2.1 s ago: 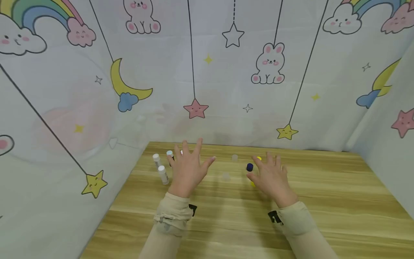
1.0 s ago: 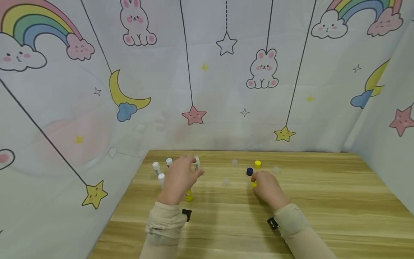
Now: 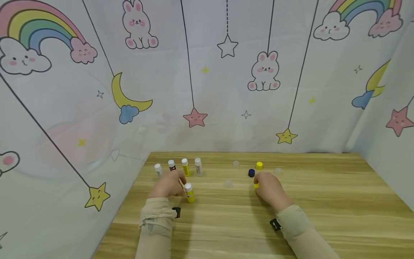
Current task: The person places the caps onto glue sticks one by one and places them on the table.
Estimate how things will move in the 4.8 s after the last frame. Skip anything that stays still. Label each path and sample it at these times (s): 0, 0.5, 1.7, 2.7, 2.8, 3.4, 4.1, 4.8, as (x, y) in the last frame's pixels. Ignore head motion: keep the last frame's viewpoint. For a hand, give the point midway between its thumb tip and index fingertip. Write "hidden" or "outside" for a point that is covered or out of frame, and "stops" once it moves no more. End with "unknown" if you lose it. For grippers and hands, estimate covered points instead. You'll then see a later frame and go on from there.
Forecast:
yellow glue stick: (190, 193) (191, 193) (208, 180) (225, 171) (227, 170) (237, 172) stops
yellow cap: (256, 186) (256, 186) (259, 184) (257, 170) (255, 168) (252, 163) (249, 167) (247, 169)
left hand: (182, 188) (189, 191) (208, 179) (224, 172) (226, 172) (237, 172) stops
right hand: (252, 185) (251, 186) (253, 182) (250, 169) (249, 167) (246, 163) (243, 166) (241, 167)

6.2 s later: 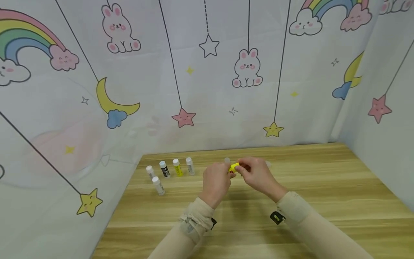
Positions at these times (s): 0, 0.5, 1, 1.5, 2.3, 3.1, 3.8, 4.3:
yellow glue stick: (231, 169) (224, 173) (232, 180) (256, 183) (305, 182) (349, 184) (352, 186) (354, 188)
yellow cap: (235, 166) (232, 169) (242, 171) (265, 175) (313, 174) (356, 175) (359, 178) (361, 180)
left hand: (230, 172) (225, 173) (208, 163) (191, 157) (188, 156) (188, 156) (188, 162) (190, 161)
right hand: (231, 166) (227, 168) (235, 172) (258, 176) (303, 174) (346, 174) unknown

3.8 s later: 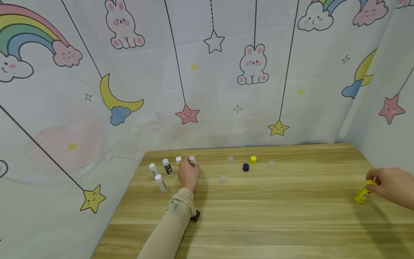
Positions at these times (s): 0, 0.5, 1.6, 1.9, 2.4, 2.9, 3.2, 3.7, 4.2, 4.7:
white glue stick with gray label: (192, 160) (194, 159) (197, 157) (200, 157) (204, 155) (204, 156) (203, 157) (204, 157) (206, 157) (208, 156)
clear plastic cap: (272, 165) (272, 165) (272, 165) (272, 165) (272, 165) (272, 165) (270, 162) (271, 160) (271, 155) (268, 152)
left hand: (191, 161) (193, 159) (195, 156) (198, 156) (202, 155) (202, 155) (202, 155) (203, 156) (204, 156) (207, 155)

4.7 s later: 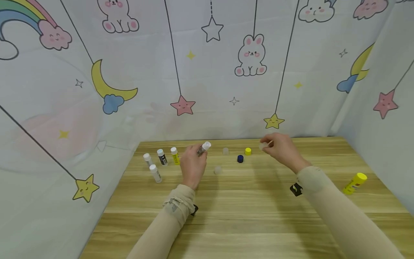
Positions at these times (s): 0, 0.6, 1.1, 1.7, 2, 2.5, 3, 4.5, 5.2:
white glue stick with gray label: (204, 149) (209, 150) (214, 152) (218, 152) (219, 153) (222, 155) (225, 156) (227, 159) (227, 161)
clear plastic cap: (263, 145) (255, 146) (249, 146) (243, 147) (240, 147) (237, 148) (234, 153) (232, 156) (231, 158)
left hand: (202, 148) (207, 149) (211, 152) (215, 152) (216, 154) (219, 155) (222, 157) (224, 159) (223, 161)
right hand: (256, 145) (249, 145) (243, 145) (237, 146) (236, 146) (233, 147) (230, 151) (227, 155) (225, 156)

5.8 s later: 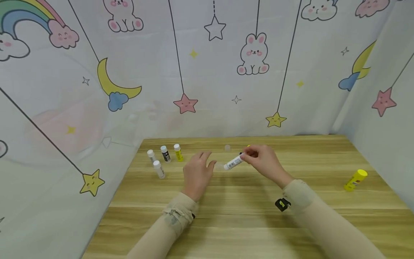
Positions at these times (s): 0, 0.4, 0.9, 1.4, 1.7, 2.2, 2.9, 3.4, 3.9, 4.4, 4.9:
white glue stick with gray label: (234, 163) (241, 165) (254, 169) (263, 171) (270, 172) (283, 174) (303, 176) (314, 180) (323, 181) (334, 183) (337, 183)
clear plastic cap: (244, 156) (250, 159) (263, 162) (272, 164) (279, 164) (291, 167) (312, 167) (323, 170) (332, 171) (341, 172) (344, 174)
white glue stick: (158, 170) (158, 170) (158, 170) (158, 170) (158, 170) (157, 166) (156, 168) (157, 168) (161, 164) (166, 162) (169, 162)
left hand: (211, 156) (201, 155) (182, 159) (167, 160) (161, 161) (158, 162) (159, 168) (160, 168) (162, 165) (167, 162) (170, 163)
right hand: (237, 155) (244, 158) (255, 162) (265, 163) (271, 163) (283, 165) (303, 166) (313, 169) (320, 169) (328, 171) (331, 173)

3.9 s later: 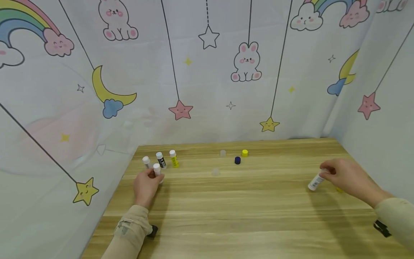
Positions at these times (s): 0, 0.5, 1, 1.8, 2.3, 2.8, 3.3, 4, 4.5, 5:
white glue stick with gray label: (316, 182) (326, 183) stops
clear plastic cap: (324, 173) (333, 173) (336, 175) hidden hidden hidden (336, 176) stops
white glue stick: (157, 170) (163, 168) (166, 167) (168, 165) (170, 165) (173, 164) (174, 162) (175, 161) (176, 160) (180, 160)
left hand: (157, 171) (163, 168) (166, 168) (169, 167) (171, 166) (173, 164) (175, 164) (176, 162) stops
right hand: (313, 171) (321, 172) (324, 174) (322, 170) (317, 162) (301, 158) (282, 155) (258, 157) (244, 159) (230, 163)

